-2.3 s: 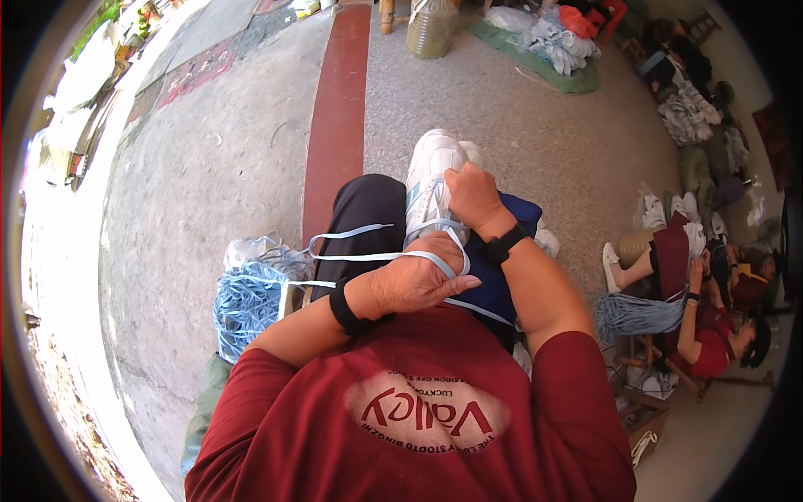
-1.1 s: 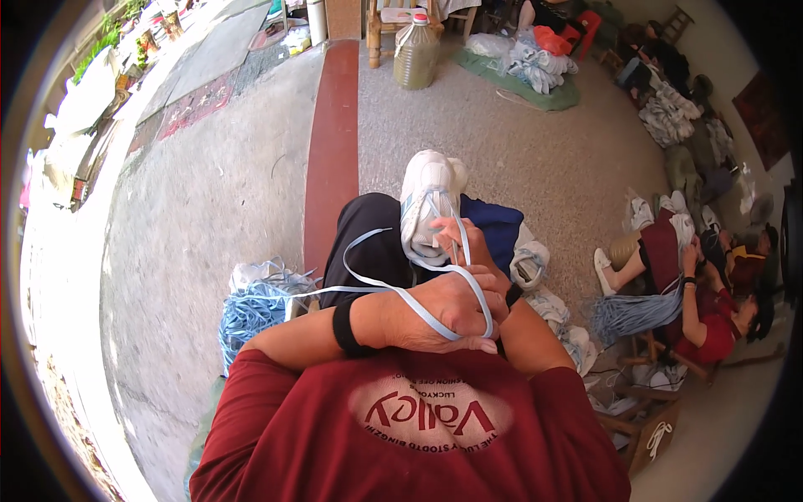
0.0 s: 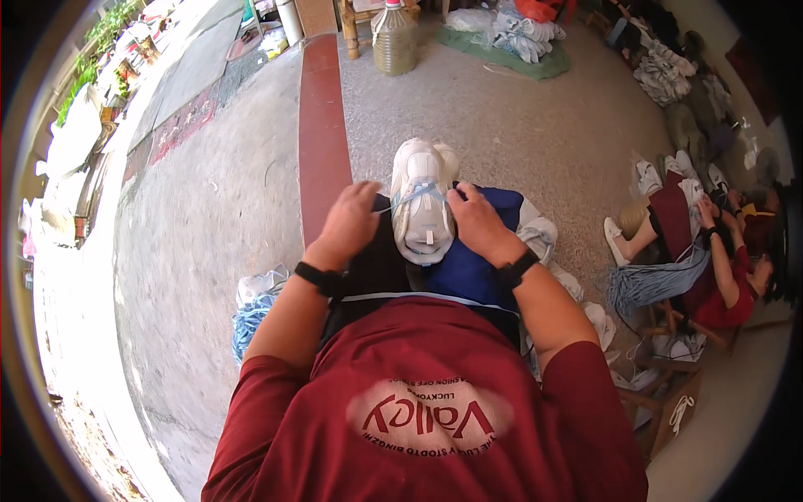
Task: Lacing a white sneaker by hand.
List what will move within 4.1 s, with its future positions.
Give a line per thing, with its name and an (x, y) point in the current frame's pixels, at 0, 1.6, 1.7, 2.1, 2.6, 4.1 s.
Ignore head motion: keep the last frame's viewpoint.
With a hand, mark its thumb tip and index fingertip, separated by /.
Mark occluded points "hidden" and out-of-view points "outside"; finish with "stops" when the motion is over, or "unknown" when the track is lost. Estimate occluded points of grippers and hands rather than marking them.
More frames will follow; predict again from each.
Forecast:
light blue shoelace: (418, 193) (419, 188) (416, 189) (423, 193) (408, 184) (434, 179)
left hand: (369, 204)/(372, 188) (202, 342)/(193, 350) (229, 298)/(231, 310) (397, 246)/(395, 247) (381, 197)/(379, 200) (414, 198)/(409, 191)
right hand: (465, 207)/(462, 199) (646, 334)/(650, 340) (607, 285)/(611, 295) (463, 218)/(464, 218) (434, 177)/(438, 179) (457, 183)/(459, 182)

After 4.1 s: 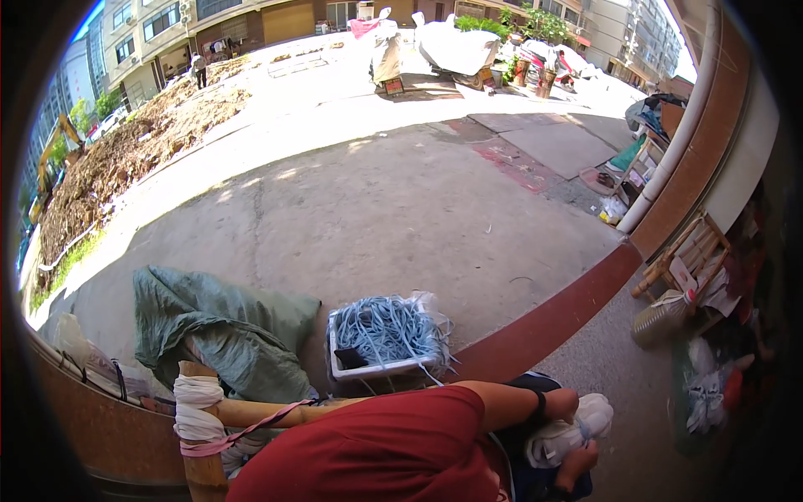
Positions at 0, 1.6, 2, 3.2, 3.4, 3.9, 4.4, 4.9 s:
light blue shoelace: (582, 429) (577, 420) (579, 433) (587, 426) (586, 429) (573, 420) (592, 444) (578, 456)
left hand: (566, 424)/(569, 417) (572, 412)/(575, 407) (574, 423)/(576, 419) (575, 413)/(575, 410) (573, 407)/(573, 404) (565, 417)/(567, 414) (576, 423)/(572, 418) (563, 417)/(562, 416)
right hand: (583, 445)/(583, 446) (566, 428)/(577, 421) (572, 437)/(579, 432) (577, 426)/(581, 429) (576, 429)/(580, 432) (570, 428)/(569, 428) outside outside

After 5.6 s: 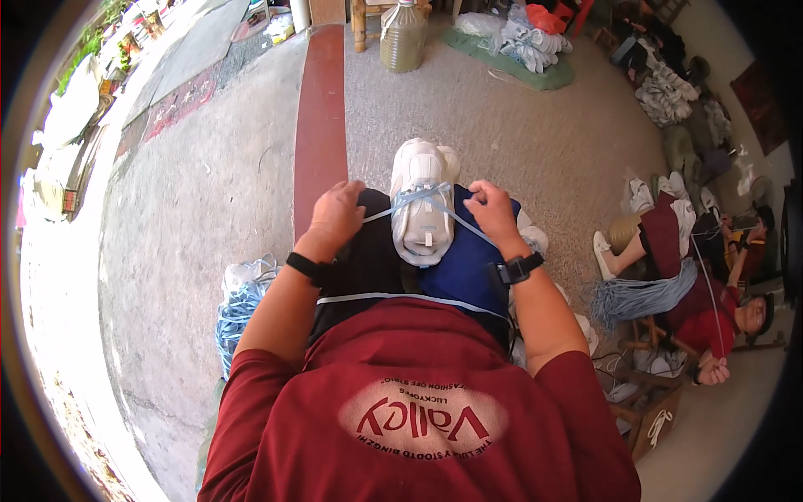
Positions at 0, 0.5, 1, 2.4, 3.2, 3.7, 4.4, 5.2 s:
left hand: (356, 206)/(357, 189) (407, 181)/(408, 187) (399, 190)/(397, 197) (363, 224)/(361, 223) (175, 319)/(175, 319) (230, 288)/(227, 296) (395, 205)/(389, 206) (415, 206)/(411, 210)
right hand: (471, 202)/(472, 193) (446, 184)/(449, 190) (445, 191)/(452, 203) (523, 231)/(526, 230) (634, 339)/(632, 345) (572, 301)/(576, 306) (445, 196)/(451, 199) (441, 203)/(441, 195)

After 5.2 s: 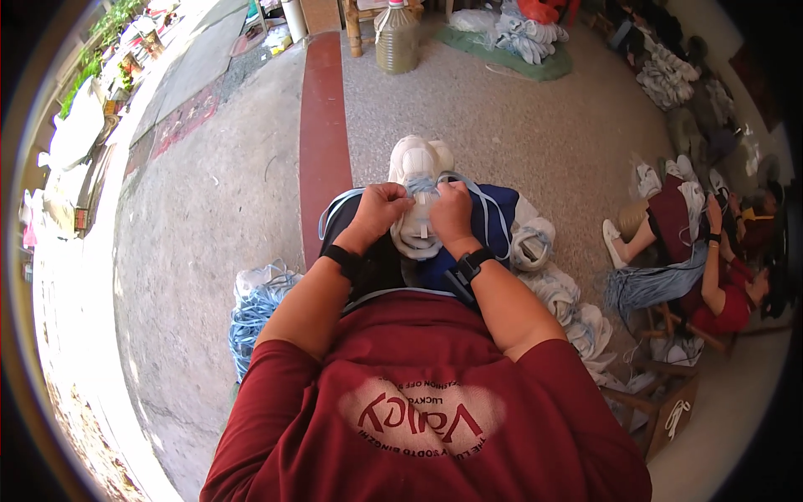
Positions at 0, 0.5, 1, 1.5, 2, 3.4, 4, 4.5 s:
light blue shoelace: (423, 186) (416, 182) (416, 183) (416, 181) (406, 185) (417, 191) (419, 189) (417, 196)
left hand: (411, 202)/(408, 206) (404, 188)/(403, 192) (405, 185)/(402, 183) (407, 191)/(401, 190) (404, 198)/(402, 194) (273, 255)/(275, 249) (403, 182)/(399, 188) (379, 178)/(382, 186)
right hand: (438, 197)/(437, 189) (432, 199)/(430, 198) (420, 200)/(415, 191) (421, 192)/(417, 186) (410, 193)/(413, 192) (525, 225)/(528, 218) (437, 182)/(439, 191) (450, 196)/(455, 211)

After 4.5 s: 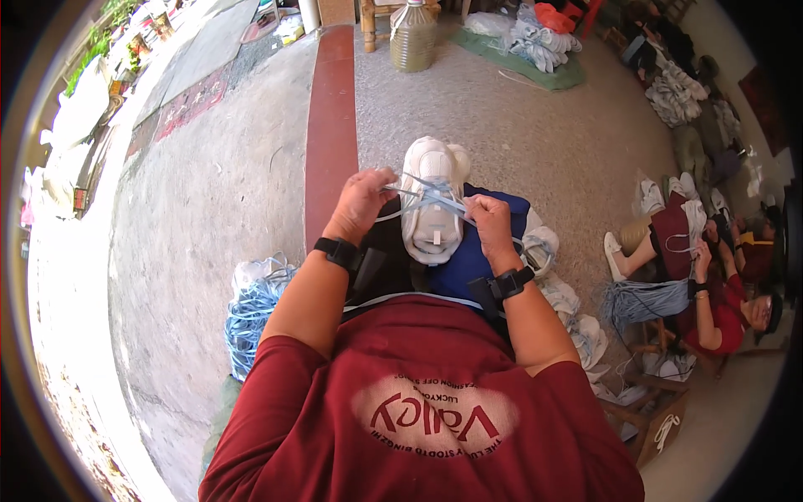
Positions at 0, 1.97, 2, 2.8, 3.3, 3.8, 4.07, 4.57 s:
left hand: (395, 175)/(397, 183) (348, 222)/(345, 221) (343, 220)/(341, 219) (190, 304)/(190, 305) (247, 275)/(247, 279) (410, 223)/(406, 223) (405, 204)/(400, 206) (403, 209)/(397, 212)
right hand: (465, 199)/(468, 213) (594, 256)/(595, 258) (590, 258)/(592, 262) (635, 337)/(633, 342) (576, 307)/(577, 312) (465, 213)/(469, 212) (457, 201)/(459, 205) (460, 191)/(459, 193)

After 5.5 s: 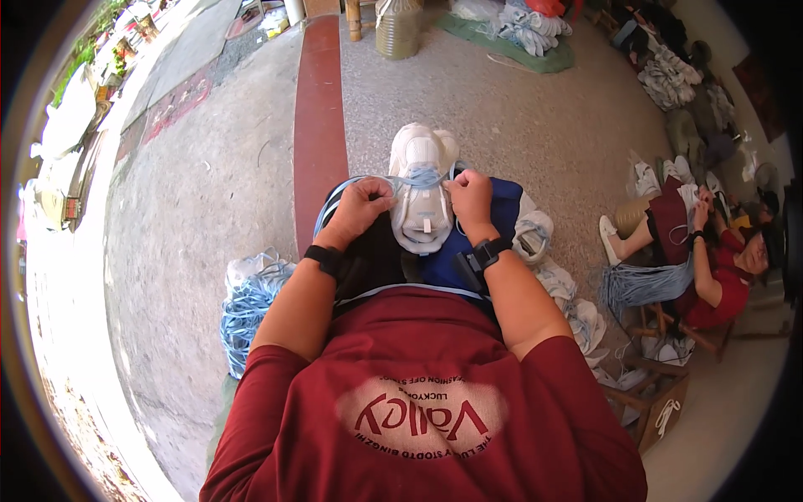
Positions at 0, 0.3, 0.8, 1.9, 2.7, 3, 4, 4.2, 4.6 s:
light blue shoelace: (422, 178) (420, 178) (419, 179) (430, 174) (428, 179) (452, 187) (426, 179) stops
left hand: (391, 201)/(387, 202) (392, 189)/(391, 193) (403, 184)/(403, 188) (423, 199)/(415, 197) (411, 178)/(410, 181) (437, 200)/(429, 194) (432, 195)/(427, 200) (430, 195)/(430, 203) (418, 202)/(422, 203)
right hand: (443, 181)/(453, 190) (441, 198)/(448, 194) (432, 195)/(432, 192) (424, 192)/(423, 187) (478, 211)/(475, 223) (481, 224)/(478, 237) (436, 204)/(440, 207) (432, 199)/(436, 205) (439, 192)/(439, 194)

